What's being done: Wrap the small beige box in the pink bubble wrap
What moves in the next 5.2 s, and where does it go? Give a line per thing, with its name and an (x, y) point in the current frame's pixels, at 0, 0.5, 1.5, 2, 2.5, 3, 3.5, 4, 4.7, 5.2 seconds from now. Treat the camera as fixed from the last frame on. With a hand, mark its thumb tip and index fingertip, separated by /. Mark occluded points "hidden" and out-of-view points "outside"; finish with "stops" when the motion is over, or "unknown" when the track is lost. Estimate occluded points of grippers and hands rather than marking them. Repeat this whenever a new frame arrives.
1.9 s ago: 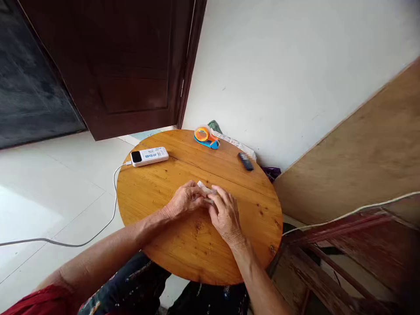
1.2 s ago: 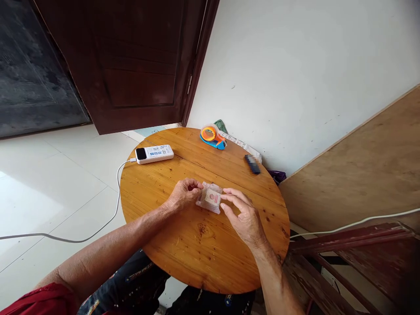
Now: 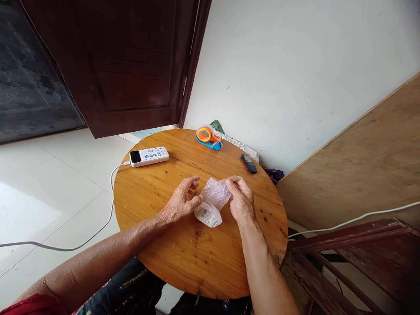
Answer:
small beige box: (206, 214) (206, 214) (206, 215) (204, 214) (204, 208) (204, 208) (204, 208) (204, 208) (256, 210) (258, 208)
pink bubble wrap sheet: (212, 202) (212, 209) (210, 201) (213, 204) (209, 194) (209, 197) (206, 200) (198, 213) (197, 214) (198, 209)
left hand: (203, 198)/(201, 179) (219, 195)/(215, 190) unknown
right hand: (227, 179)/(228, 181) (234, 177)/(233, 179) (226, 180)/(222, 184) (223, 184)/(219, 179) (230, 181)/(231, 183) (228, 185)/(232, 180) (228, 185)/(231, 179) (232, 187)/(238, 178) (255, 213)/(260, 198) (220, 211)/(216, 201)

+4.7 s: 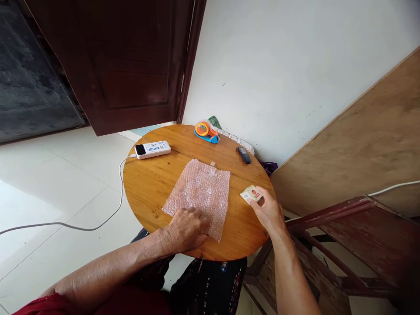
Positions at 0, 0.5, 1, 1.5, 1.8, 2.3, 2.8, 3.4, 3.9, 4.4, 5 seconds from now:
small beige box: (251, 194) (252, 192) (252, 192) (251, 192) (222, 184) (205, 188) (206, 188) (206, 188) (208, 188) (208, 194) (208, 197)
pink bubble wrap sheet: (199, 197) (201, 191) (205, 190) (204, 189) (204, 189) (204, 189) (204, 189) (208, 181) (209, 180) (210, 185) (211, 186)
left hand: (205, 236)/(204, 228) (203, 214)/(207, 211) (195, 209)/(193, 202) (196, 219)/(196, 214) (195, 219)/(196, 214) (195, 219)/(196, 213) (191, 215)/(191, 215) (199, 213)/(199, 197) (204, 191)/(203, 188) (207, 190)/(204, 191) (208, 193)/(203, 192)
right hand: (250, 197)/(255, 185) (219, 196)/(216, 187) (224, 191)/(218, 182) (249, 195)/(257, 186) (224, 191)/(227, 176) (209, 196)/(207, 180) (214, 200)/(212, 182) (215, 204)/(215, 210) (216, 189)/(217, 192) (215, 191)/(217, 196) (216, 195)/(218, 200)

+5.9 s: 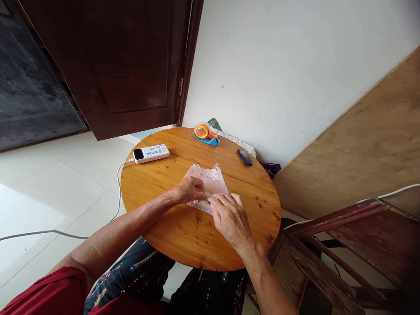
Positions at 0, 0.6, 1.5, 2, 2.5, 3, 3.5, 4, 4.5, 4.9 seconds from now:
pink bubble wrap sheet: (207, 186) (202, 184) (212, 183) (213, 191) (217, 190) (217, 190) (214, 188) (213, 187) (212, 184) (212, 188)
left hand: (208, 197)/(202, 195) (183, 190)/(182, 180) (203, 193)/(200, 192) (203, 201)/(204, 206) (206, 203)/(208, 203) (207, 203)/(207, 205) (209, 203)/(211, 203) (208, 205)/(213, 183) (205, 201)/(212, 187) (205, 203)/(211, 187)
right hand: (213, 203)/(207, 203) (209, 202)/(201, 199) (207, 203)/(202, 187) (219, 207)/(219, 187) (222, 203)/(230, 192) (222, 200)/(231, 189) (214, 192)/(221, 183) (214, 199)/(214, 184) (210, 208)/(213, 183) (222, 192)/(225, 188)

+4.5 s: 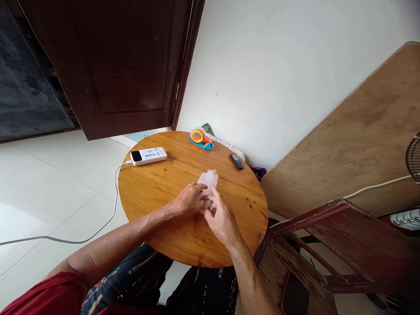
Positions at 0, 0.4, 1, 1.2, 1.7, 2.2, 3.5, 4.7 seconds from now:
pink bubble wrap sheet: (207, 186) (207, 190) (208, 188) (208, 188) (210, 188) (207, 205) (204, 197) (203, 192)
left hand: (202, 202)/(207, 189) (201, 204)/(207, 189) (202, 206)/(211, 191) (201, 206)/(211, 194) (202, 205)/(209, 196) (202, 203)/(203, 194) (205, 198)/(205, 190) (203, 190)/(201, 179)
right hand: (207, 208)/(209, 185) (217, 194)/(219, 190) (207, 187)/(208, 184) (206, 186)/(207, 184) (208, 187)/(206, 185) (207, 209)/(204, 203) (202, 201)/(203, 189) (207, 185)/(201, 190)

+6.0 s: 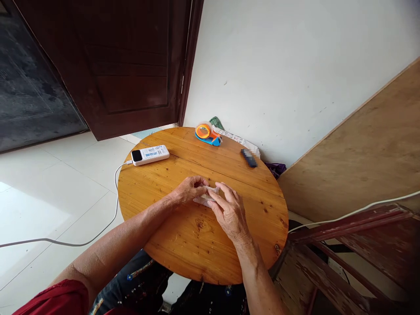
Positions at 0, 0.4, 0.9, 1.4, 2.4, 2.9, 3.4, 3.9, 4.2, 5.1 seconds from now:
left hand: (209, 190)/(206, 187) (207, 191)/(207, 188) (208, 191)/(207, 189) (208, 191)/(209, 190) (203, 191)/(209, 180) (206, 192)/(210, 179) (207, 192)/(208, 189) (203, 190)/(207, 187) (204, 190)/(208, 184) (201, 187)/(203, 179)
right hand: (211, 199)/(205, 190) (223, 197)/(218, 189) (220, 197)/(213, 187) (217, 190)/(212, 188) (211, 202)/(205, 193) (215, 207)/(212, 189) (213, 201)/(208, 190) (211, 203)/(210, 189) (223, 203)/(223, 192) (212, 202)/(211, 193)

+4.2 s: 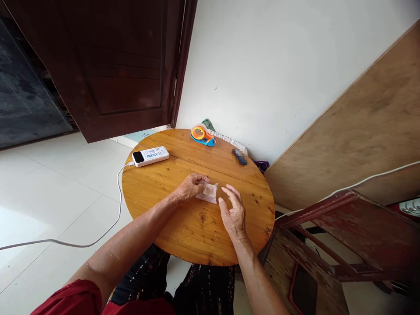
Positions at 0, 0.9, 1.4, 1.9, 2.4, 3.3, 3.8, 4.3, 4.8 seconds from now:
small beige box: (209, 192) (208, 192) (208, 193) (209, 194) (209, 195) (208, 201) (209, 202) (210, 203) (208, 198)
left hand: (204, 187)/(208, 182) (202, 185)/(203, 178) (204, 189)/(204, 179) (204, 190)/(204, 179) (206, 193)/(204, 173) (208, 190)/(210, 180) (207, 183)/(211, 170) (206, 180)/(212, 169) (203, 174)/(203, 165)
right hand: (223, 198)/(222, 188) (213, 197)/(212, 189) (212, 192)/(209, 193) (212, 192)/(209, 196) (218, 172)/(215, 175) (226, 173)/(224, 178) (215, 177)/(216, 178) (226, 171)/(225, 183) (223, 172)/(222, 178)

